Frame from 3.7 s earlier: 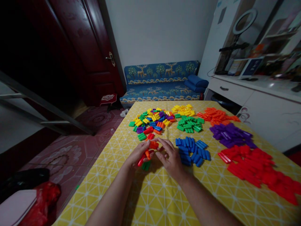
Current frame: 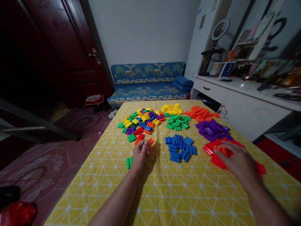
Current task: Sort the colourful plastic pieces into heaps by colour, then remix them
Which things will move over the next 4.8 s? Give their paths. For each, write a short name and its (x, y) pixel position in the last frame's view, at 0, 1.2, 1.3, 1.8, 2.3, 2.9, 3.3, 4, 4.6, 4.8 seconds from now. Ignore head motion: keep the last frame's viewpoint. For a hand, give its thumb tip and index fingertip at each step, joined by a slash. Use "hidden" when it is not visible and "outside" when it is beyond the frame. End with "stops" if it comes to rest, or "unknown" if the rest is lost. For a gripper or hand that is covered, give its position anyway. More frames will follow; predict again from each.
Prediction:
orange plastic piece: (150, 142) (162, 149) (162, 149) (167, 155) (201, 113) hidden hidden hidden hidden hidden
orange plastic piece: (140, 139) (140, 139) (140, 139) (140, 139) (140, 139) hidden hidden (145, 152) (149, 160) (149, 160)
red plastic piece: hidden hidden hidden hidden hidden hidden (141, 138) (153, 151) (157, 150) (156, 151)
left hand: (149, 141)/(150, 148) (159, 149)/(156, 157) (158, 148)/(156, 156) (163, 155)/(161, 161) (164, 155)/(163, 159) (146, 144)/(147, 141) (139, 142)/(140, 136) (141, 143)/(144, 142) (137, 140)/(139, 139) (136, 144)/(135, 136)

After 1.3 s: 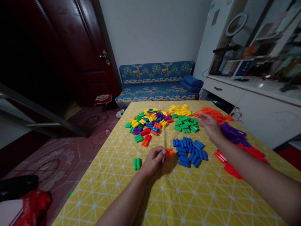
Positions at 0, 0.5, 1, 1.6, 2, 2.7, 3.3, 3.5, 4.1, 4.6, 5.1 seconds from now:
green plastic piece: (137, 164) (137, 164) (137, 164) (137, 164) (137, 164) (137, 164) (137, 164) (136, 162) (131, 158) (138, 149) (145, 139)
green plastic piece: (139, 139) (139, 139) (139, 139) (139, 139) (139, 139) (139, 139) (139, 139) (143, 142) (149, 144) (152, 144) (153, 139)
orange plastic piece: (170, 152) (175, 159) (213, 115) hidden hidden hidden hidden hidden hidden hidden hidden
orange plastic piece: (146, 141) (146, 141) (146, 141) hidden hidden (153, 154) (156, 163) stops
red plastic piece: hidden hidden hidden hidden (148, 139) (160, 154) (165, 153) (164, 154) (162, 154) (162, 153) (164, 149)
left hand: (167, 151)/(164, 159) (171, 158)/(169, 165) (172, 159)/(171, 162) (153, 145)/(155, 142) (146, 143)/(147, 137) (149, 144)/(152, 144) (145, 141)/(147, 140) (143, 145)/(142, 136) (134, 160)/(131, 148) (153, 146)/(152, 138) (150, 136)/(149, 134)
right hand: (198, 119)/(199, 117) (173, 161)/(167, 156) (208, 120)/(210, 114) (162, 151)/(162, 145) (159, 156)/(158, 148) (158, 155)/(157, 149) (165, 151)/(162, 148) (164, 151)/(161, 149) (161, 151)/(159, 150) (161, 151)/(159, 149) (163, 150)/(162, 144)

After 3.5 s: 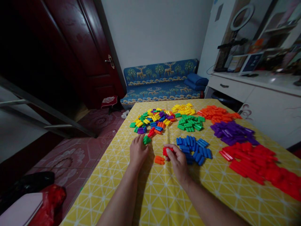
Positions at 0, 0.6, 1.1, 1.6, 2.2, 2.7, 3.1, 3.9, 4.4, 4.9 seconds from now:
green plastic piece: (140, 159) (136, 156) (142, 147) (149, 137) (149, 138) (151, 138) (153, 138) (156, 140) (187, 121) hidden
green plastic piece: (147, 140) (153, 142) (155, 142) (156, 137) (156, 140) (160, 139) (164, 137) hidden hidden hidden
red plastic piece: (167, 151) (165, 151) (165, 151) (167, 147) (219, 150) (225, 156) (225, 156) (225, 156) hidden hidden
left hand: (148, 143)/(146, 135) (139, 158)/(135, 147) (157, 144)/(155, 137) (153, 134)/(152, 133) (155, 135)/(153, 134) unknown
right hand: (167, 148)/(164, 147) (164, 149)/(162, 148) (164, 149)/(162, 147) (166, 147)/(165, 142) (216, 148)/(215, 146) (181, 146)/(177, 139) (166, 138)/(163, 131) (161, 138)/(158, 133) (183, 122)/(183, 118) (159, 164)/(155, 158)

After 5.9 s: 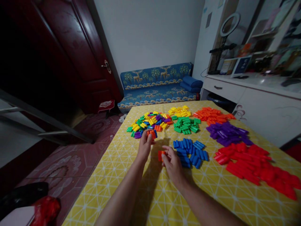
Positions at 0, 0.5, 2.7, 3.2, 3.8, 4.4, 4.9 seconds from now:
orange plastic piece: (161, 156) (166, 154) (215, 114) hidden hidden hidden hidden
blue plastic piece: (155, 134) (160, 144) (154, 144) (154, 145) (164, 151) (193, 141) (190, 145)
orange plastic piece: (151, 135) (156, 152) hidden hidden hidden hidden hidden
red plastic piece: hidden (148, 142) (148, 142) hidden hidden (160, 145) (165, 146)
red plastic piece: hidden (144, 143) (144, 143) hidden hidden (156, 149) (159, 150)
left hand: (152, 134)/(153, 131) (158, 144)/(158, 139) (165, 151)/(167, 148) (154, 147)/(154, 139) (163, 155)/(165, 147) (163, 150)/(161, 140) (164, 151)/(165, 144)
right hand: (163, 154)/(162, 148) (163, 152)/(163, 147) (215, 104)/(216, 107) (176, 135)/(177, 131) (167, 158)/(168, 144) (191, 142)/(189, 137) (186, 145)/(184, 140)

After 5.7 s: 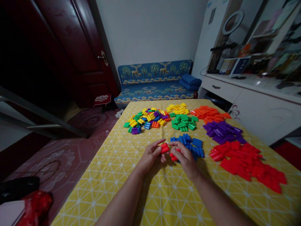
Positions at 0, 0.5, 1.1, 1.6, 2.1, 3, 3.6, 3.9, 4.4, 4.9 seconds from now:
red plastic piece: (174, 155) (177, 154) (212, 155) hidden hidden hidden hidden hidden hidden hidden
red plastic piece: (165, 148) (167, 150) (207, 148) (209, 151) hidden hidden hidden hidden hidden hidden
bunch of mixed-colour plastic pieces: hidden hidden (136, 127) (136, 127) (136, 127) (137, 127) (140, 137) stops
bunch of purple, orange and blue pieces: hidden hidden hidden hidden hidden (156, 121) (156, 121) (158, 121) (154, 125) (151, 131)
left hand: (163, 147)/(166, 140) (168, 152)/(167, 141) (163, 146)/(164, 141) (160, 144)/(160, 141) (152, 139)/(153, 137) (147, 125)/(146, 119) (155, 122)/(156, 118) (164, 121)/(162, 116) (158, 130)/(158, 123) (135, 122)/(135, 119)
right hand: (172, 148)/(169, 146) (169, 151)/(168, 147) (211, 146)/(213, 146) (211, 147)/(210, 149) (157, 155)/(152, 155) (154, 155)/(150, 156) stops

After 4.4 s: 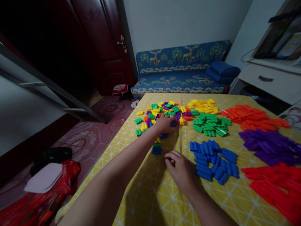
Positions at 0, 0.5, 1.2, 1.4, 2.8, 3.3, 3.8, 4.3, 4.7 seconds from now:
bunch of mixed-colour plastic pieces: (157, 144) (157, 144) (152, 156) (141, 152) (141, 152) (141, 152) (141, 152) (152, 148) (156, 147)
bunch of purple, orange and blue pieces: (171, 124) (171, 136) stops
left hand: (175, 129)/(176, 121) (150, 117)/(150, 113) (166, 137)/(168, 132) (173, 145)/(176, 140) (180, 151)/(182, 157) (180, 152)/(182, 156) (158, 143)/(162, 140) (153, 148)/(153, 134) (154, 142)/(153, 131)
right hand: (169, 159)/(164, 159) (168, 159)/(164, 159) (172, 152)/(170, 151) (176, 151)/(174, 149) (240, 119)/(242, 119) unknown

